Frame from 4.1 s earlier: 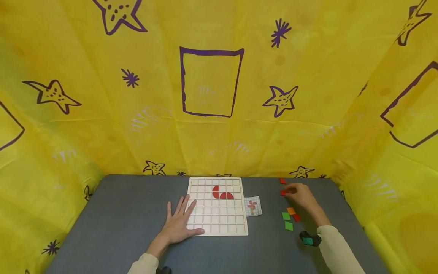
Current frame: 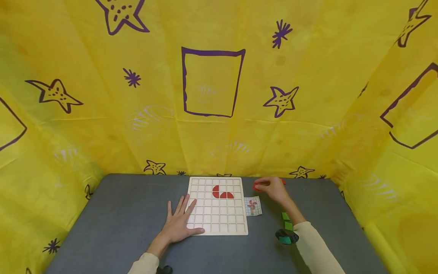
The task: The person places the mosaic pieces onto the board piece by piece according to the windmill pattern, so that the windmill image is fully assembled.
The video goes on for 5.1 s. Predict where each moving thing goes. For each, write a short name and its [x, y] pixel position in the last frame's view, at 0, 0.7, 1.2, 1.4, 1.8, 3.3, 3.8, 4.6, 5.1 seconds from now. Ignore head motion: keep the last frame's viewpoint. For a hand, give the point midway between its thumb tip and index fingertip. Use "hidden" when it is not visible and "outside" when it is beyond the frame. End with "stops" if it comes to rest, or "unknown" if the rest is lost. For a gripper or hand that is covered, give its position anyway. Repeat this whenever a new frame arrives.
red quarter-circle mosaic piece: [256, 187] [238, 193] [230, 198] [226, 201] [223, 202] stops
right hand: [253, 186] [236, 192] [227, 197] [223, 199] [219, 202] [235, 192] [258, 192] [286, 201] [293, 215]

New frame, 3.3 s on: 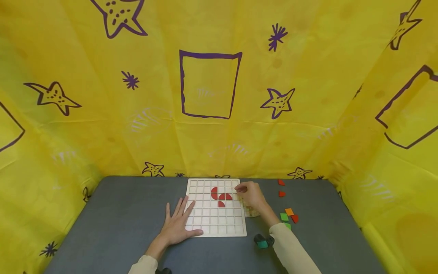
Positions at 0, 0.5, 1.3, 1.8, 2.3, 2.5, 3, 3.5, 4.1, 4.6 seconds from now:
red quarter-circle mosaic piece: [294, 218] [294, 218] [294, 218] [294, 218] [296, 217] [297, 215] [299, 210] [295, 207] [284, 206] [271, 202]
right hand: [234, 193] [256, 193] [284, 202] [291, 215] [292, 218] [294, 217] [295, 212] [291, 208] [281, 205] [270, 203]

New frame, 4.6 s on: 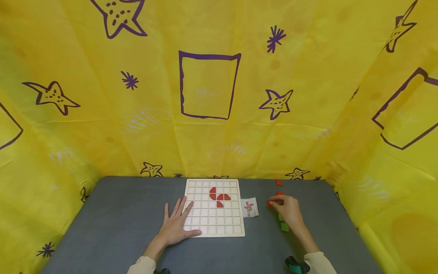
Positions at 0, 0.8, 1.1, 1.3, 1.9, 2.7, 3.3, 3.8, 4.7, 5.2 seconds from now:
red quarter-circle mosaic piece: [270, 202] [248, 204] [241, 206] [236, 208] [221, 212] stops
right hand: [268, 203] [247, 204] [241, 207] [236, 209] [222, 211] [219, 211] [217, 211] [217, 211] [255, 192] [271, 191]

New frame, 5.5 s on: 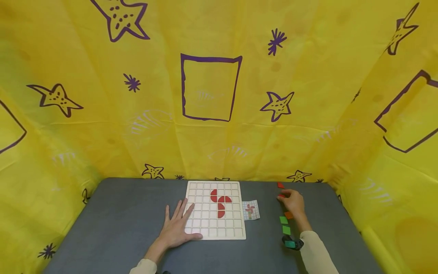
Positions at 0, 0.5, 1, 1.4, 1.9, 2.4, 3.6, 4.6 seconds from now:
red quarter-circle mosaic piece: [281, 196] [279, 198] [279, 199] [277, 198] [269, 191] [258, 193] [236, 197] [217, 204]
right hand: [279, 197] [277, 200] [278, 200] [276, 198] [267, 191] [257, 193] [236, 198] [215, 202]

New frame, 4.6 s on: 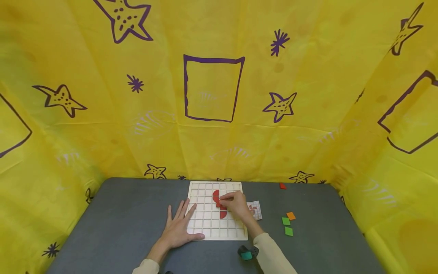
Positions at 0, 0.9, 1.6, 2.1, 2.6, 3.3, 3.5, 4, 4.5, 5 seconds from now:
red quarter-circle mosaic piece: [283, 186] [283, 186] [282, 185] [282, 185] [283, 186] [285, 189] [285, 186] [272, 185] [261, 189] [245, 192]
right hand: [217, 203] [216, 201] [266, 182] [281, 185] [282, 188] [284, 189] [283, 188] [270, 187] [258, 189] [242, 193]

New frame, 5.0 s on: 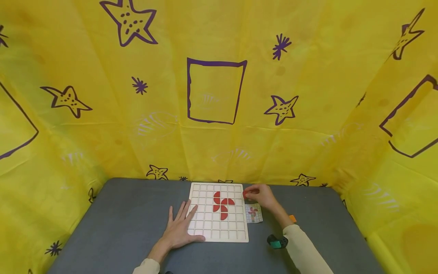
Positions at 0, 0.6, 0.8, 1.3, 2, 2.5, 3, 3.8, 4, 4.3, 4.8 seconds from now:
red quarter-circle mosaic piece: [246, 194] [231, 202] [227, 203] [216, 202] [210, 207] stops
right hand: [243, 195] [229, 201] [225, 202] [213, 202] [208, 206] [207, 206] [209, 205] [204, 209] [206, 208] [220, 205] [252, 205]

